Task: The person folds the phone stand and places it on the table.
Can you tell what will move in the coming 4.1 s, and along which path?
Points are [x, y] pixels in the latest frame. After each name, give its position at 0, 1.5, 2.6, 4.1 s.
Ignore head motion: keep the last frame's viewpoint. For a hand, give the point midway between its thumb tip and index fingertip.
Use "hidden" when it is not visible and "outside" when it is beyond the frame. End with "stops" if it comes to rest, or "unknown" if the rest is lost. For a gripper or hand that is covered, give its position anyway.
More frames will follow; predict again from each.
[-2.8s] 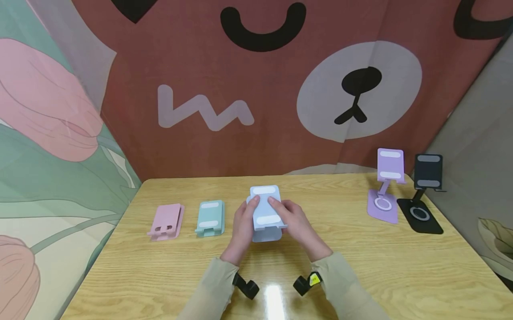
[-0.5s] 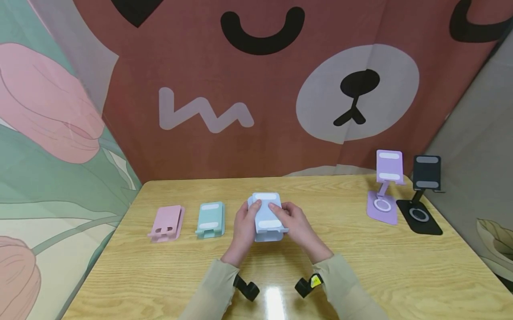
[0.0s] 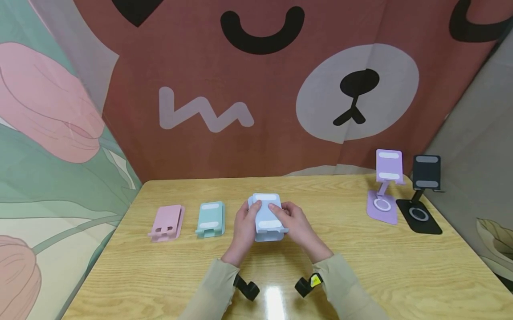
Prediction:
right hand: [275, 206] [276, 209] [280, 210] [348, 182]

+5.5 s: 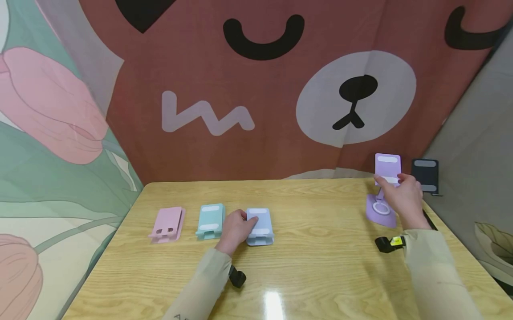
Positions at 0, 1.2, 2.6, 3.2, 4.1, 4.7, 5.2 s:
purple phone stand: [385, 181] [385, 181] [382, 180] [383, 182] [358, 174] [334, 177] [315, 179]
left hand: [254, 220] [254, 221] [252, 218] [253, 217] [253, 210] [265, 206] [275, 207]

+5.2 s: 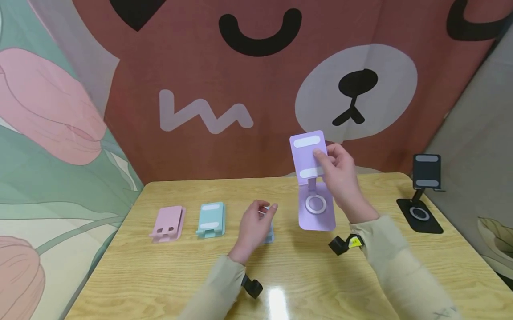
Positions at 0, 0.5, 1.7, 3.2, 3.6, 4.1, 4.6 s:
purple phone stand: [311, 178] [293, 184] [277, 194] [271, 197] stops
left hand: [274, 205] [280, 203] [272, 201] [261, 195] stops
right hand: [320, 153] [301, 160] [286, 168] [283, 171] [281, 171] [280, 169] [277, 170]

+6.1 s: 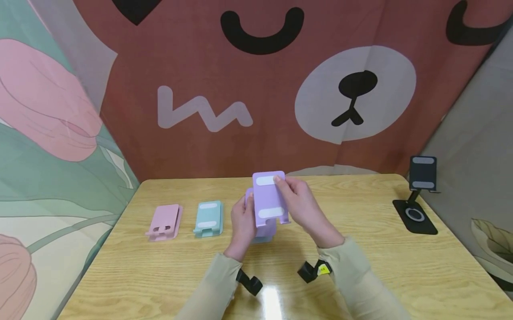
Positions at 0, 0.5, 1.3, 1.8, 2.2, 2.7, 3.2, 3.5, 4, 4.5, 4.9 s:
right hand: [276, 182] [277, 184] [275, 189] [275, 191] stops

